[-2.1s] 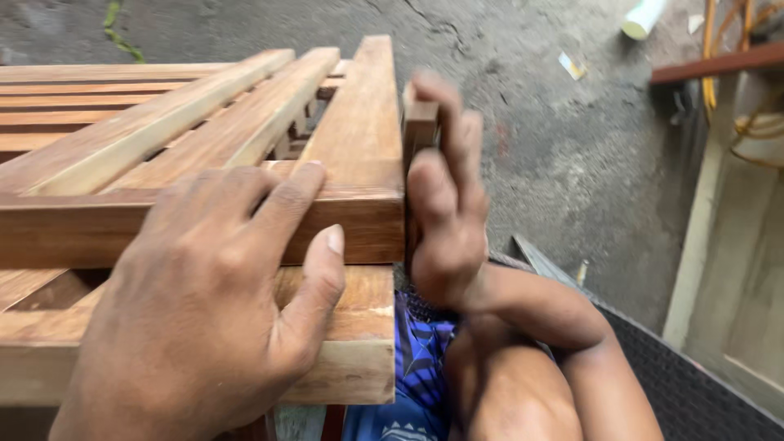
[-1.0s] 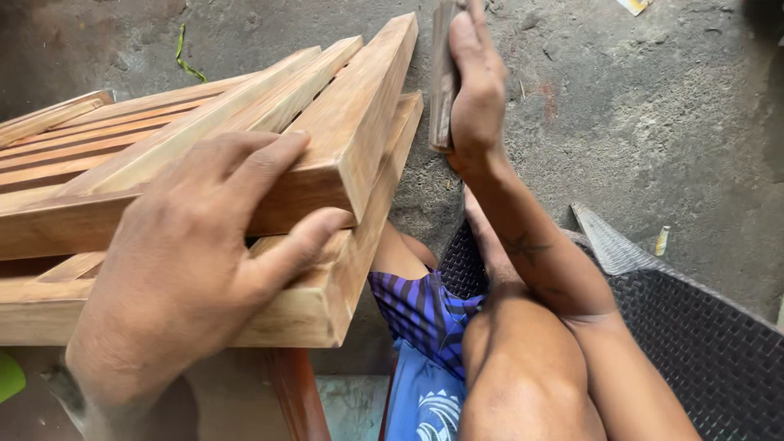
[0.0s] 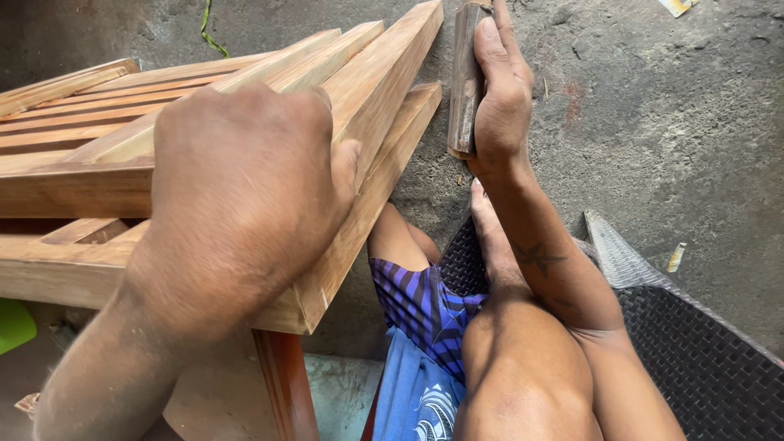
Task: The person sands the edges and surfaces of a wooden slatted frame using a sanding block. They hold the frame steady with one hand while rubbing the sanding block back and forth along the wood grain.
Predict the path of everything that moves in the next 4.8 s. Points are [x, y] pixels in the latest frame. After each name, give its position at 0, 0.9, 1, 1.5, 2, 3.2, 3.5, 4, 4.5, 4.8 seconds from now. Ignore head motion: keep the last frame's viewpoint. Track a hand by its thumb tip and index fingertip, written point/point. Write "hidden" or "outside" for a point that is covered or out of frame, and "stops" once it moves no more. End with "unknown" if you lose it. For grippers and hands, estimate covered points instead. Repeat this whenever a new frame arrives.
wooden sanding block wrapped in sandpaper: [466, 81] [444, 107] [457, 135] [286, 224] [325, 315] [330, 210] [329, 207] [306, 311] [316, 234] [369, 294]
left hand: [356, 152]/[299, 160] [307, 272]/[279, 257] [302, 285]/[276, 260] [244, 291]/[240, 265] [248, 294]/[239, 266] [245, 285]/[242, 257] [251, 289]/[242, 257] [240, 281]/[230, 252] [239, 285]/[233, 246] [244, 291]/[234, 247]
right hand: [496, 31]/outside [456, 68]/[449, 7] [470, 102]/[466, 28] [258, 232]/[260, 162] [317, 318]/[345, 242] [333, 240]/[348, 187] [333, 238]/[348, 179] [306, 292]/[318, 217] [328, 278]/[343, 216] [377, 319]/[384, 255]

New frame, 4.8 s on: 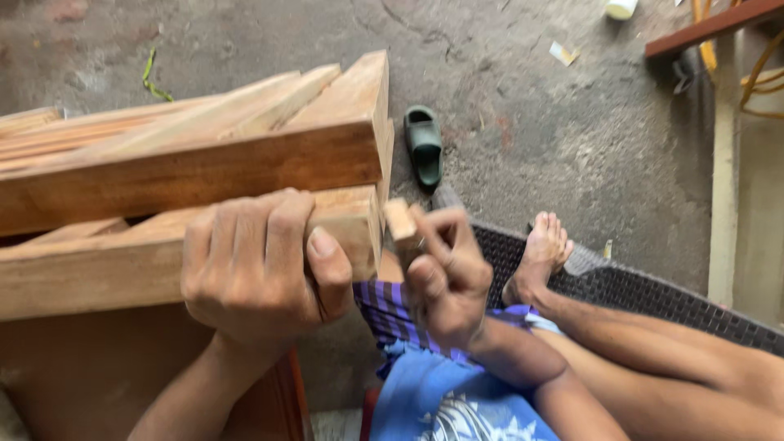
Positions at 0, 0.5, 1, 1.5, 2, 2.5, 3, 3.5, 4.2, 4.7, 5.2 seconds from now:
wooden sanding block wrapped in sandpaper: [408, 251] [460, 247] [458, 236] [447, 243] [438, 227] [449, 256] [457, 300] [439, 278] [445, 300] [460, 298] [447, 228]
left hand: [319, 230]/[299, 197] [391, 275]/[306, 195] [447, 300]/[403, 289] [446, 272]/[441, 264] [435, 247]/[416, 252] [451, 283]/[442, 234] [441, 327]/[456, 251] [436, 286]/[430, 251] [423, 295]/[442, 269] [417, 298]/[453, 238] [396, 343]/[400, 305]
right hand: [420, 269]/[415, 216] [514, 209]/[447, 182] [503, 194]/[441, 189] [489, 217]/[445, 208] [456, 234]/[437, 215] [484, 226]/[447, 231] [493, 274]/[442, 257] [447, 308]/[437, 256] [496, 334]/[471, 254] [515, 296]/[432, 279] [479, 275]/[472, 200]

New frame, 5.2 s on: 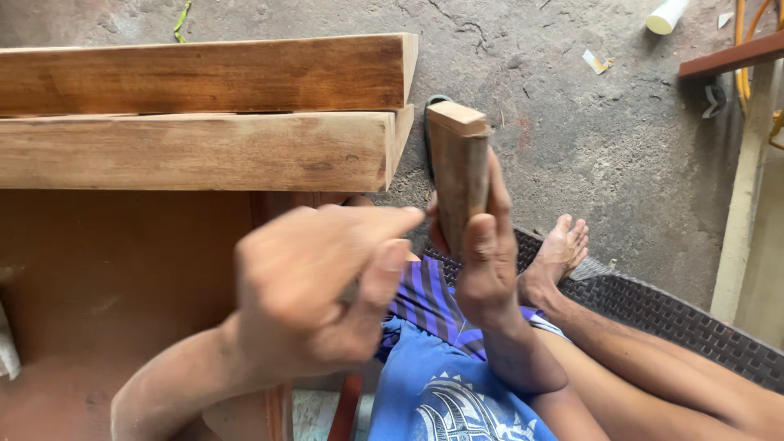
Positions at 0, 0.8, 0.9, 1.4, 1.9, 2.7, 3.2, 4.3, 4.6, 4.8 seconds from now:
wooden sanding block wrapped in sandpaper: [459, 178] [410, 152] [409, 179] [450, 209] [468, 181] [436, 177] [411, 170] [414, 88] [411, 82] [401, 164]
left hand: [395, 243]/[404, 214] [328, 49]/[320, 68] [324, 45]/[316, 64] [333, 127]/[328, 127] [458, 231]/[450, 184] [396, 245]/[385, 212] [312, 71]/[275, 132] [299, 63]/[275, 127] [296, 55]/[275, 118] [292, 58]/[275, 116]
right hand: [486, 223]/[488, 158] [412, 209]/[436, 139] [412, 211]/[435, 143] [469, 256]/[476, 166] [454, 249]/[504, 179] [435, 194]/[482, 128] [412, 160]/[460, 78] [418, 137]/[467, 61] [416, 121]/[463, 41] [404, 137]/[456, 39]

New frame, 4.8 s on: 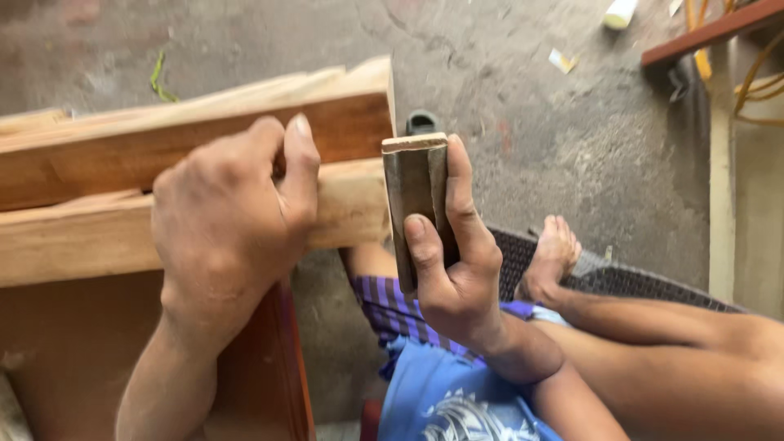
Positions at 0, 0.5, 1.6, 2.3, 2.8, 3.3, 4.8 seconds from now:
wooden sanding block wrapped in sandpaper: [419, 211] [418, 145] [419, 206] [421, 159] [425, 217] [451, 157] [441, 142]
left hand: [301, 117]/[285, 170] [303, 121]/[290, 172] [306, 124]/[288, 173] [307, 120]/[287, 167] [313, 118]/[288, 166] [331, 112]/[314, 149] [327, 112]/[316, 151]
right hand: [418, 184]/[461, 93] [427, 182]/[467, 101] [419, 193]/[461, 101] [426, 183]/[467, 101] [419, 214]/[467, 121] [455, 191]/[504, 100] [444, 174]/[487, 79]

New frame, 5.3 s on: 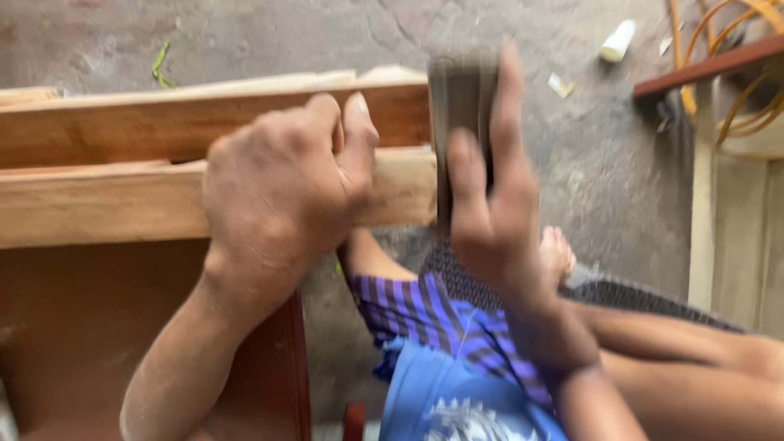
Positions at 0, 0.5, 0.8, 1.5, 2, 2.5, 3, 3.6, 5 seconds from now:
wooden sanding block wrapped in sandpaper: [463, 141] [450, 164] [447, 158] [455, 129] [454, 153] [445, 73] [457, 190] [457, 186] [447, 114]
left hand: [354, 93]/[328, 132] [338, 76]/[310, 131] [330, 78]/[301, 139] [347, 89]/[319, 141] [337, 84]/[307, 141] [332, 95]/[302, 155] [345, 83]/[314, 136] [354, 85]/[320, 134] [348, 86]/[317, 144]
right hand: [461, 157]/[504, 73] [444, 157]/[498, 79] [444, 153]/[495, 66] [453, 143]/[511, 62] [447, 143]/[505, 58] [452, 136]/[505, 64] [453, 165]/[514, 69] [448, 178]/[504, 85] [446, 160]/[497, 92]

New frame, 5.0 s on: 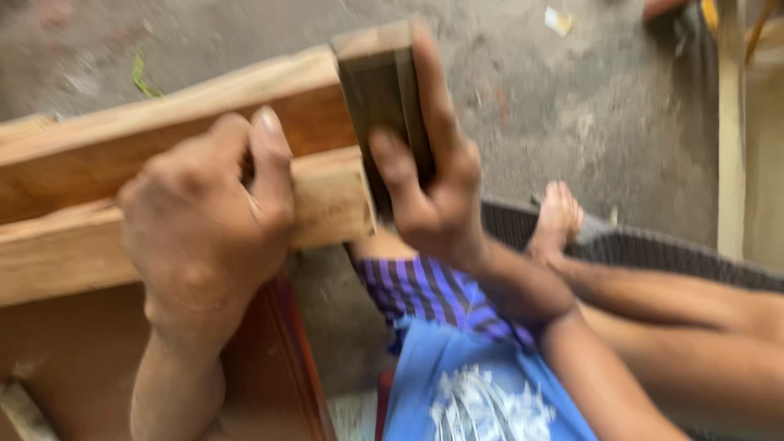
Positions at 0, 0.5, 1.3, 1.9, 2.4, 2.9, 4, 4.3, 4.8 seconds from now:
wooden sanding block wrapped in sandpaper: [386, 116] [396, 197] [403, 109] [397, 192] [406, 126] [417, 186] [409, 89] [402, 92] [427, 180]
left hand: [263, 112]/[253, 171] [254, 105]/[251, 166] [275, 108]/[257, 159] [281, 141]/[263, 184] [273, 132]/[259, 183] [275, 122]/[261, 174] [274, 122]/[264, 178] [266, 122]/[259, 175] [277, 109]/[263, 163]
right hand: [396, 163]/[435, 84] [390, 189]/[434, 99] [404, 164]/[458, 78] [388, 197]/[439, 99] [405, 177]/[464, 92] [404, 183]/[461, 99] [410, 158]/[476, 76] [400, 152]/[475, 61] [409, 200]/[497, 107]

